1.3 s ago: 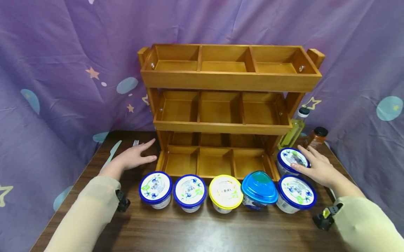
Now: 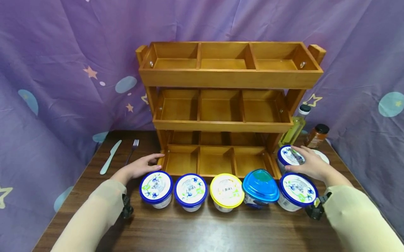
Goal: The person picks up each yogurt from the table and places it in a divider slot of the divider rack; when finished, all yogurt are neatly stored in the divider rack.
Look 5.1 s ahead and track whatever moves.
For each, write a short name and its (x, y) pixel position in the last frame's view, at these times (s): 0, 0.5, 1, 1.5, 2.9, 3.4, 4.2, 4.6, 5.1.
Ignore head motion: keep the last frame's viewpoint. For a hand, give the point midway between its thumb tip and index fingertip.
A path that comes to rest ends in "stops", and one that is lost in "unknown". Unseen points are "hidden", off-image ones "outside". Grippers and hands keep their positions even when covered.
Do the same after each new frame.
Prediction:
yogurt tub with round blue-rimmed lid: (292, 159) (290, 158) (291, 153) (288, 153) (261, 154) (261, 157) (265, 158) stops
right hand: (292, 155) (290, 156) (292, 151) (290, 152) (262, 155) (262, 158) (266, 161) (279, 161) (299, 174)

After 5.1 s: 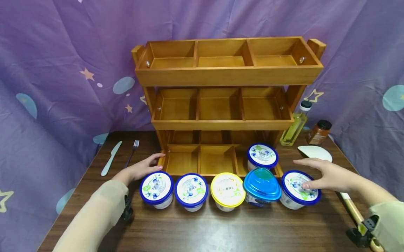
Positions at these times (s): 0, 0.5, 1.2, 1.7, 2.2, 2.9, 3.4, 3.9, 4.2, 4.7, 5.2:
yogurt tub with round blue-rimmed lid: (299, 189) (299, 188) (299, 186) (306, 165) (295, 149) (251, 150) (229, 154) (225, 153) (221, 153) (219, 154) (216, 157)
right hand: (300, 172) (301, 187) (301, 187) (306, 166) (296, 151) (254, 154) (234, 157) (228, 154) (226, 154) (222, 155) (220, 158)

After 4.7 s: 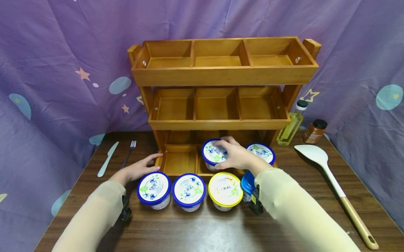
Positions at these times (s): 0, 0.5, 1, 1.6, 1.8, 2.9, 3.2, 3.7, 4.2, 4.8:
yogurt tub with triangular blue lid: (247, 185) (247, 185) (247, 185) (247, 185) (247, 185) (261, 186) (261, 186) (264, 185) (263, 175) (253, 161)
right hand: (219, 155) (217, 158) (219, 157) (228, 154) (235, 157) (259, 180) (258, 182) (264, 180) (264, 175) (254, 160)

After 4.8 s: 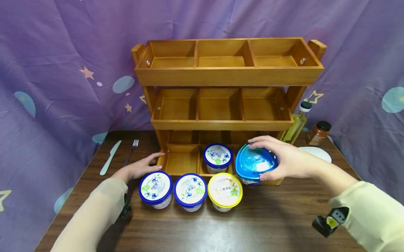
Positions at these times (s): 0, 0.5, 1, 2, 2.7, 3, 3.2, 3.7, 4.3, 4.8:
yogurt tub with triangular blue lid: (256, 162) (227, 152) (200, 152) (182, 158) stops
right hand: (257, 162) (231, 150) (207, 152) (188, 156) (187, 156) (187, 155) (188, 155) (196, 155) (212, 160) (220, 175)

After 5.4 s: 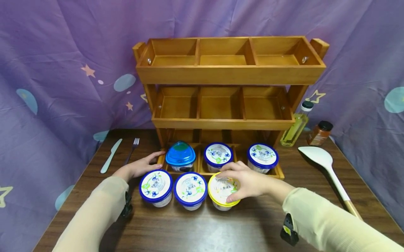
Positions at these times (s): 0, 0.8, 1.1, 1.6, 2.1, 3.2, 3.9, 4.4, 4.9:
yogurt tub with yellow lid: (224, 190) (224, 191) (223, 188) (231, 174) (247, 141) (278, 104) (274, 106) (271, 103) (268, 103)
right hand: (226, 188) (229, 192) (229, 189) (237, 176) (252, 144) (281, 111) (276, 114) (276, 109) (273, 108)

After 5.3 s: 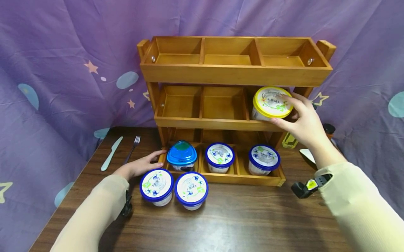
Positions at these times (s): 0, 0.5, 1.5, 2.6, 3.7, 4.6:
yogurt tub with round blue-rimmed lid: (192, 190) (192, 190) (192, 190) (192, 189) (196, 189) (204, 164)
right hand: (280, 110) (287, 118) (227, 162) (200, 192) (203, 188) (211, 165)

